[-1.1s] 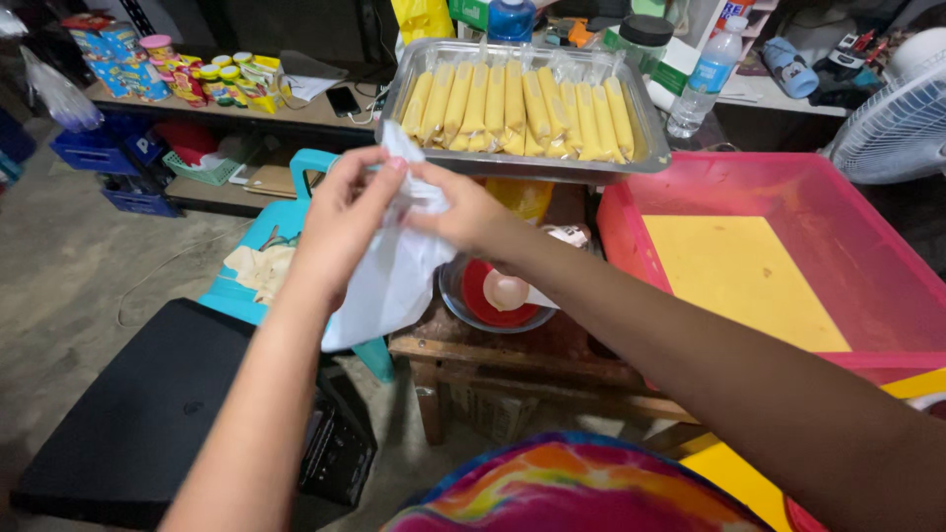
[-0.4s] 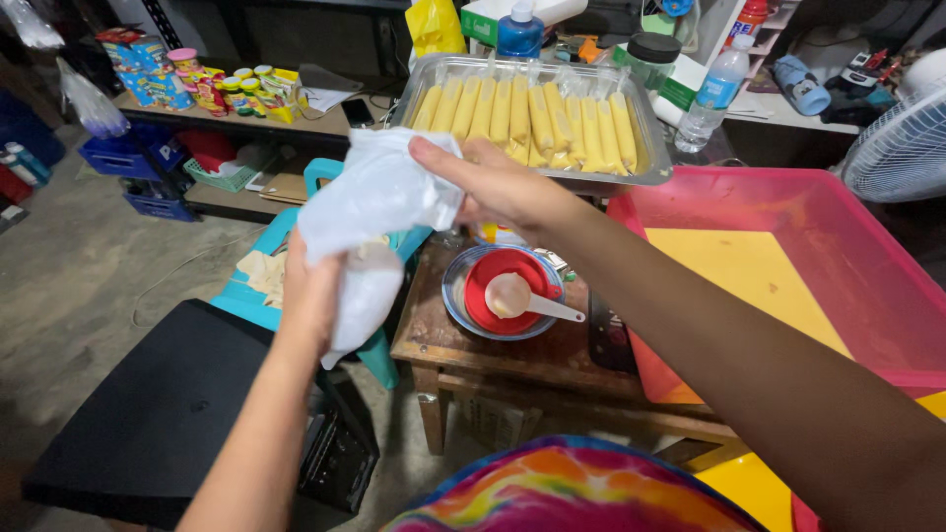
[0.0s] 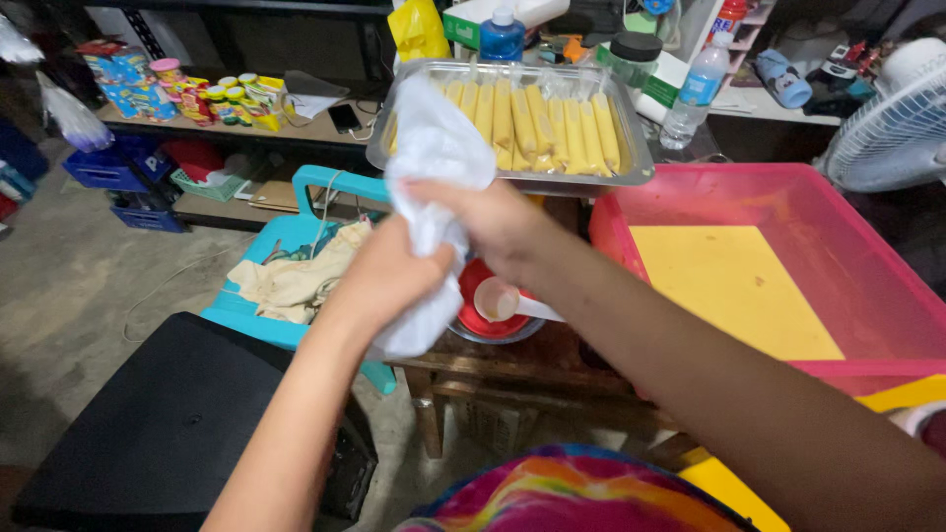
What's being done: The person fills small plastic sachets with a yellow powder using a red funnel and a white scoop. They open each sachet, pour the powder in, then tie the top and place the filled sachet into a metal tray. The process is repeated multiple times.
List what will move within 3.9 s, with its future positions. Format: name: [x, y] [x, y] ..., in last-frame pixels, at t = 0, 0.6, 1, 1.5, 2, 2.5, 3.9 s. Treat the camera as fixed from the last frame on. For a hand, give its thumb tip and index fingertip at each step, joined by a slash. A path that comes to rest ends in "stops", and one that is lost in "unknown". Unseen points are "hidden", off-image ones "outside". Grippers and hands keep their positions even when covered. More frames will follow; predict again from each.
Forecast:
white plastic bag: [432, 207] [509, 281] [538, 227] [517, 279] [539, 270] [563, 289] [535, 274]
left hand: [446, 241]/[445, 215] [459, 224]/[474, 201] [552, 243]/[552, 221] [538, 276]/[560, 233] [551, 240]/[560, 263] [557, 251]/[561, 235] [534, 215]/[552, 217]
right hand: [410, 189]/[401, 181] [591, 189]/[566, 156] [516, 200]/[503, 191] [562, 273]/[533, 253] [568, 250]/[558, 255] [584, 242]/[589, 236] [553, 236]/[551, 197]

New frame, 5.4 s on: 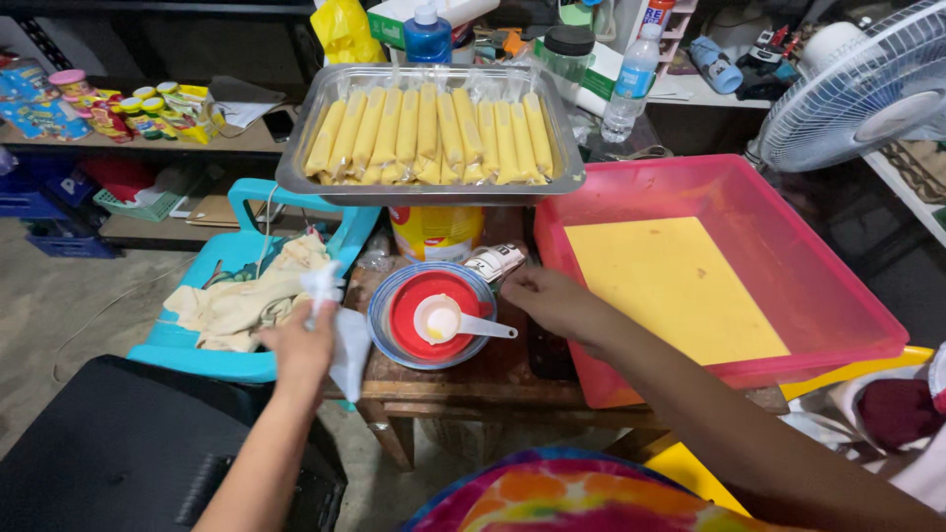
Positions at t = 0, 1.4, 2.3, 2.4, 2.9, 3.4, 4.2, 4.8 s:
white plastic bag: [340, 337] [393, 282] [452, 283] [448, 285] [459, 280] [442, 287] stops
blue-rimmed bowl with red funnel and white scoop: [432, 315] [507, 317] [505, 304] stops
left hand: [325, 299]/[306, 293] [387, 274]/[386, 267] [439, 312]/[429, 275] [436, 308]/[425, 273] [457, 292]/[441, 278] [434, 207]/[443, 213] [310, 105]/[301, 95] [373, 100]/[344, 91]
right hand: [503, 289]/[501, 293] [537, 352]/[520, 360] [545, 323]/[555, 355] [543, 320]/[551, 347] [568, 299]/[553, 309] [615, 234]/[587, 243] [513, 100]/[533, 84] [456, 112]/[477, 108]

